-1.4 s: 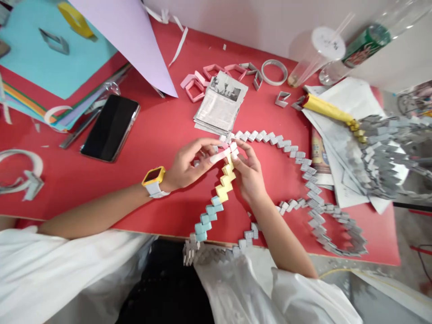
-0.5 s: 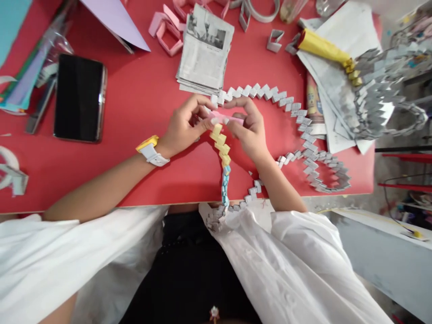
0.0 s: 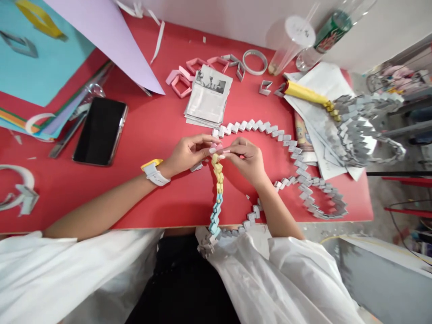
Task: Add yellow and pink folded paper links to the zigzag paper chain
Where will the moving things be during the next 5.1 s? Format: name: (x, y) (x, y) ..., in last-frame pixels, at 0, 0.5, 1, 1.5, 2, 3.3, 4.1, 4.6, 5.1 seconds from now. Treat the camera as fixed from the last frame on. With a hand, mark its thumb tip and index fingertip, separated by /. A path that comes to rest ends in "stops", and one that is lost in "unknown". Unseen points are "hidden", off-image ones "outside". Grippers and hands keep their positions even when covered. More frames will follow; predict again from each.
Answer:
zigzag paper chain: (219, 193) (220, 192) (217, 190) (216, 194) (219, 192) (217, 201) (219, 188) (212, 192) (211, 193)
pink folded paper link: (219, 150) (218, 148) (219, 147) (215, 151) (219, 149) (223, 158) (222, 143) stops
left hand: (218, 151)/(219, 144) (219, 150)/(218, 143) (221, 149)/(217, 145) (217, 159)/(218, 147) (217, 158)/(221, 142) (220, 162)/(228, 155) (218, 148)/(217, 139) (220, 150)/(219, 148) (220, 150)/(213, 147)
right hand: (222, 154)/(221, 155) (225, 149)/(225, 156) (223, 149)/(227, 155) (219, 153)/(219, 156) (224, 151)/(224, 152) (227, 158)/(231, 147) (228, 147)/(229, 157) (231, 154)/(232, 167) (231, 151)/(235, 149)

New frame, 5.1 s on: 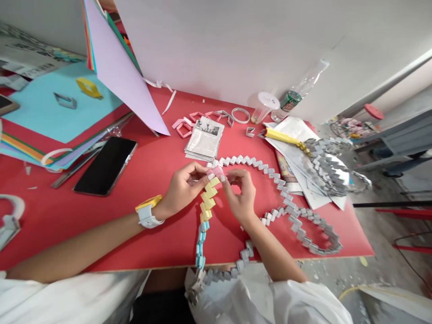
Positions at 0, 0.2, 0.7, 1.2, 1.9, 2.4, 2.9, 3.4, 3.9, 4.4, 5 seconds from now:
zigzag paper chain: (205, 221) (202, 220) (207, 226) (197, 231) (200, 235) (189, 244) (184, 240) (186, 240) stops
pink folded paper link: (215, 172) (217, 173) (216, 176) (216, 178) (211, 186) (200, 191) stops
left hand: (214, 178)/(208, 176) (213, 180)/(209, 177) (213, 183)/(210, 182) (214, 182)/(209, 182) (212, 175)/(212, 177) (210, 177)/(206, 181) (195, 168)/(197, 176) (185, 166)/(185, 177) (193, 171)/(194, 177) (195, 174)/(194, 179) (195, 174)/(194, 180)
right hand: (223, 180)/(227, 178) (221, 178)/(223, 179) (222, 181)/(223, 181) (222, 184)/(215, 168) (221, 187)/(218, 187) (215, 193)/(204, 194) (211, 193)/(201, 193) (210, 191)/(202, 189) (210, 190)/(203, 189) (210, 190)/(203, 188) (206, 191)/(201, 187)

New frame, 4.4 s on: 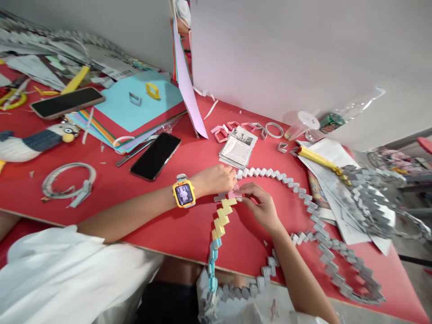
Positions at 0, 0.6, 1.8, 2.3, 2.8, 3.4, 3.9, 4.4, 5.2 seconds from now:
zigzag paper chain: (216, 238) (215, 237) (214, 236) (219, 236) (220, 234) (235, 237) (235, 236) (233, 240) (234, 248)
pink folded paper link: (234, 194) (231, 194) (231, 196) (239, 190) (241, 189) (244, 189) (245, 190) (243, 195) (248, 196)
pink folded paper link: (221, 135) (221, 135) (221, 135) (221, 135) (221, 135) (221, 135) (221, 135) (221, 135) (227, 158)
left hand: (228, 178)/(226, 182) (228, 178)/(225, 183) (232, 186)/(228, 186) (242, 185)/(238, 189) (240, 181)/(241, 187) (242, 179)/(243, 185) (251, 186)/(248, 185) (249, 186)/(249, 187) (227, 160)/(221, 153)
right hand: (242, 196)/(236, 193) (237, 196)/(233, 191) (235, 195)/(233, 193) (245, 195)/(244, 192) (244, 194)/(247, 184) (244, 191)/(239, 189) (253, 186)/(240, 191) (247, 188)/(239, 199) (240, 199)/(238, 190)

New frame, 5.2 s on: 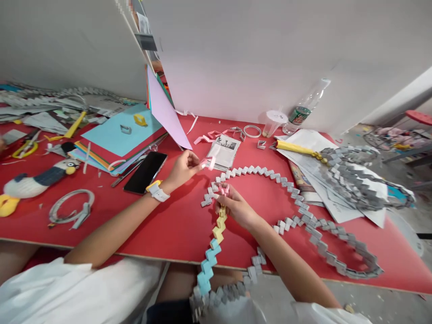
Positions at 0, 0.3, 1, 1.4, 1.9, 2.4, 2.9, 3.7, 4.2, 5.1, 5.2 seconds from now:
zigzag paper chain: (217, 239) (216, 228) (214, 215) (220, 221) (219, 225) (215, 221) stops
pink folded paper link: (225, 191) (223, 185) (223, 174) (218, 178) (217, 180) (214, 180) (212, 182) (210, 182) (214, 178) (210, 183) (211, 183)
pink folded paper link: (209, 163) (200, 169) (214, 183) (207, 179) (210, 185) (205, 186) (204, 191) (201, 191) (201, 188) (203, 194) (203, 195)
left hand: (205, 164)/(200, 159) (203, 170)/(203, 170) (213, 185)/(213, 186) (208, 178)/(209, 177) (209, 183)/(211, 179) (208, 180)/(209, 184) (208, 183)/(208, 188) (207, 183)/(207, 186) (207, 179)/(207, 179) (208, 182)/(208, 185) (208, 183)/(210, 185)
right hand: (216, 194)/(218, 188) (220, 186)/(219, 180) (214, 175)/(220, 169) (220, 171)/(218, 169) (220, 173)/(215, 177) (216, 176)/(212, 174) (213, 178)/(210, 178) (212, 180)/(210, 182) (215, 177)/(212, 176) (213, 179)/(212, 181) (214, 179)/(212, 181)

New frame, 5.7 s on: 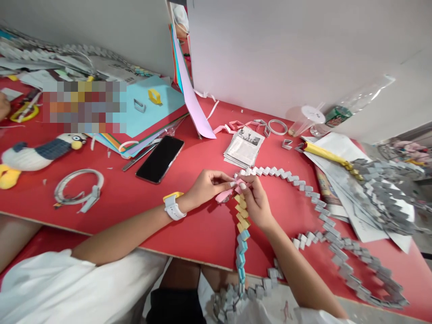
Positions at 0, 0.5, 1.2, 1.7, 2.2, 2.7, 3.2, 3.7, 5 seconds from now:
zigzag paper chain: (243, 230) (241, 232) (241, 237) (241, 235) (244, 236) (245, 240) (243, 238) (241, 238) (240, 240)
pink folded paper link: (239, 185) (239, 183) (236, 187) (238, 185) (239, 185) (238, 187) (236, 189) (234, 188) (231, 190)
left hand: (237, 185)/(235, 184) (237, 182)/(233, 183) (236, 183)/(229, 189) (233, 178)/(226, 183) (236, 183)/(233, 178) (232, 187)/(237, 179) (231, 183)/(233, 181) (232, 185)/(239, 176) (229, 183)/(233, 180)
right hand: (242, 184)/(237, 180) (243, 183)/(237, 179) (242, 180)/(233, 177) (242, 179)/(238, 183) (242, 180)/(239, 180) (240, 183)/(238, 184) (240, 181)/(237, 185) (237, 188)/(235, 182) (234, 189)/(233, 184)

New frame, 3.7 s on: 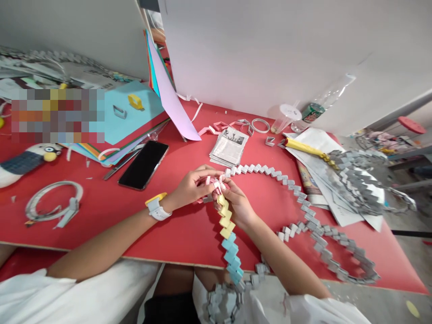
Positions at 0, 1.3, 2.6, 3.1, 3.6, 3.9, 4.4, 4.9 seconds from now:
zigzag paper chain: (227, 235) (227, 237) (226, 228) (229, 227) stops
pink folded paper link: (219, 187) (217, 189) (223, 179) (221, 183) (224, 178) (222, 179) stops
left hand: (216, 184)/(223, 175) (214, 183)/(219, 180) (220, 181)/(220, 181) (218, 181)/(217, 186) (218, 181)/(216, 174) (216, 181)/(209, 175) (219, 180)/(215, 168) (219, 182)/(210, 175)
right hand: (221, 186)/(221, 181) (218, 187)/(219, 183) (225, 181)/(221, 174) (224, 184)/(218, 175) (226, 180)/(221, 171) stops

